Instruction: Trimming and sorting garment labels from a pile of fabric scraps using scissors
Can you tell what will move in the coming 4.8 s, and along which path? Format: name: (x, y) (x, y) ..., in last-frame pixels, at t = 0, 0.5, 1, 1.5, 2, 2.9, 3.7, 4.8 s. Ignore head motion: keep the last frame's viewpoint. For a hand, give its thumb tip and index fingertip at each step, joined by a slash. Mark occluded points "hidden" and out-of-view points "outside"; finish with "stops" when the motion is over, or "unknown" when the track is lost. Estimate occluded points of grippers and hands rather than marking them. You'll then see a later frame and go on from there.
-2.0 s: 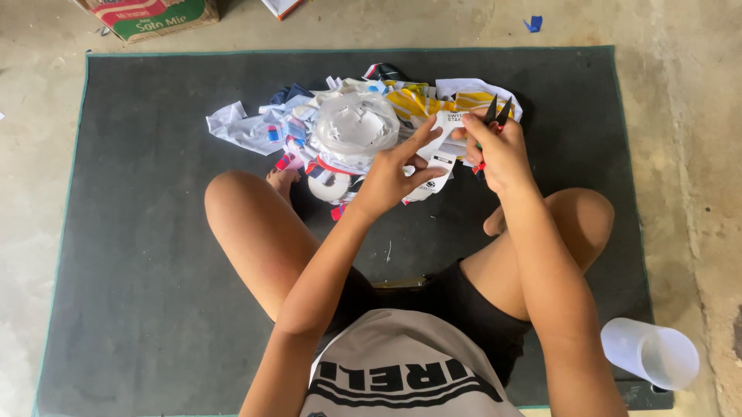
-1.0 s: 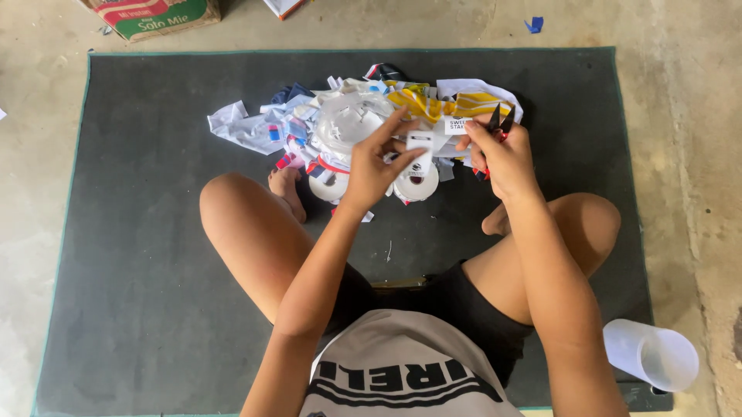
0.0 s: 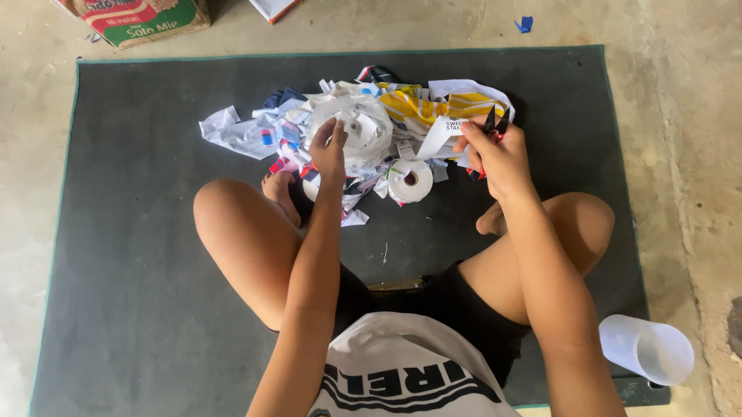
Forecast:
red-handled thread snips: (493, 131) (492, 131) (472, 134) (443, 156) (441, 161) (435, 169) (465, 143) hidden
white printed label strip: (443, 131) (442, 134) (433, 141) (416, 149) (407, 142) (402, 144) (405, 139) (418, 152)
left hand: (340, 121)/(333, 119) (367, 133)/(353, 128) (429, 167)/(431, 117) (400, 143)/(413, 113) (386, 137)/(396, 103) (402, 154)/(393, 101) (405, 158)/(403, 108) (422, 165)/(423, 120)
right hand: (463, 123)/(464, 125) (461, 125)/(462, 127) (443, 134)/(443, 136) (420, 164)/(422, 167) (420, 170)/(422, 172) (421, 180)/(420, 183) (444, 147)/(443, 137) (452, 111)/(463, 149)

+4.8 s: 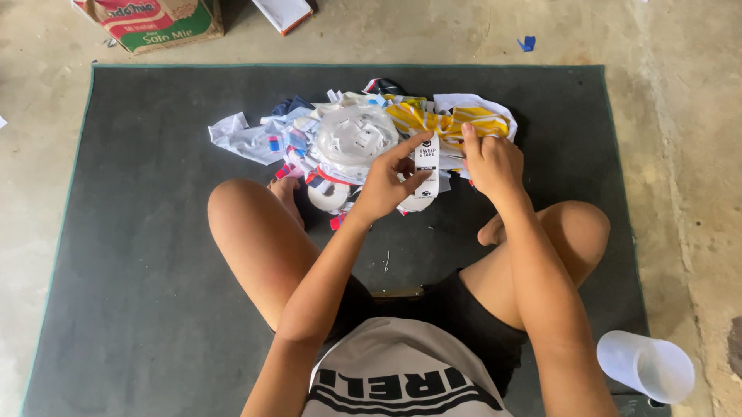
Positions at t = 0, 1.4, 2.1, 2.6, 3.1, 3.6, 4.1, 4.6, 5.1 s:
left hand: (430, 175)/(432, 131) (436, 189)/(445, 142) stops
right hand: (460, 124)/(469, 161) (450, 137)/(464, 177) (451, 138)/(462, 181) (450, 137)/(462, 179) (448, 139)/(463, 176) stops

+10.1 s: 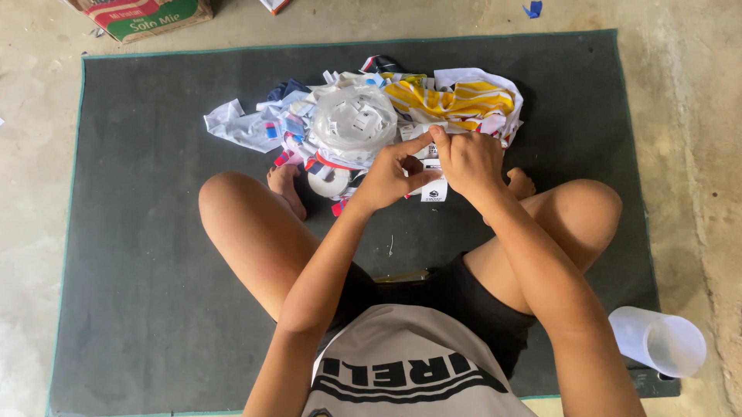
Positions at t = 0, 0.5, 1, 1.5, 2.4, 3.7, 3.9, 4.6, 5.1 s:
red-handled thread snips: hidden hidden (466, 142) (469, 140) (481, 135) (479, 138) (476, 138) (468, 158) (456, 171)
white printed label strip: (432, 162) (433, 162) (432, 155) (434, 152) (442, 120) (438, 120) (438, 124) (428, 142) (412, 141)
left hand: (435, 178)/(438, 132) (436, 177)/(439, 131) (435, 174)/(440, 125) (436, 175)/(441, 124) (425, 165)/(415, 117) (386, 125)/(370, 113) (433, 142)/(412, 97) (417, 142)/(423, 106) (409, 142)/(404, 98)
right hand: (434, 129)/(453, 156) (434, 129)/(455, 155) (478, 104)/(466, 154) (486, 98)/(463, 156) (510, 98)/(444, 112) (494, 103)/(450, 108) (487, 105)/(444, 113) (447, 153)/(429, 161) (433, 177)/(421, 175)

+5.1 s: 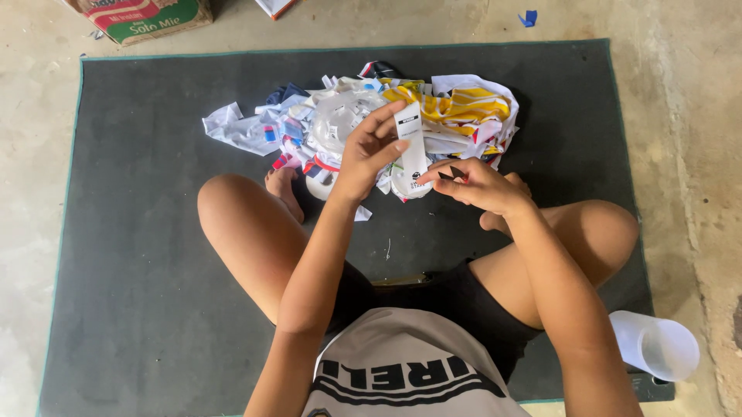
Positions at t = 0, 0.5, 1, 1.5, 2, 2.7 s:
red-handled thread snips: (454, 175) (453, 184) (451, 169) (462, 126) hidden hidden
white printed label strip: (412, 145) (411, 157) (408, 149) (428, 150) (417, 142) (425, 149)
left hand: (408, 146)/(403, 103) (405, 147)/(398, 111) (410, 148)/(402, 112) (424, 169)/(432, 118) (418, 158)/(411, 118) (428, 163)/(430, 124)
right hand: (431, 181)/(420, 179) (427, 194)/(420, 197) (431, 184)/(438, 183) (445, 127)/(449, 114) (455, 109)/(471, 140) (462, 114)/(471, 156)

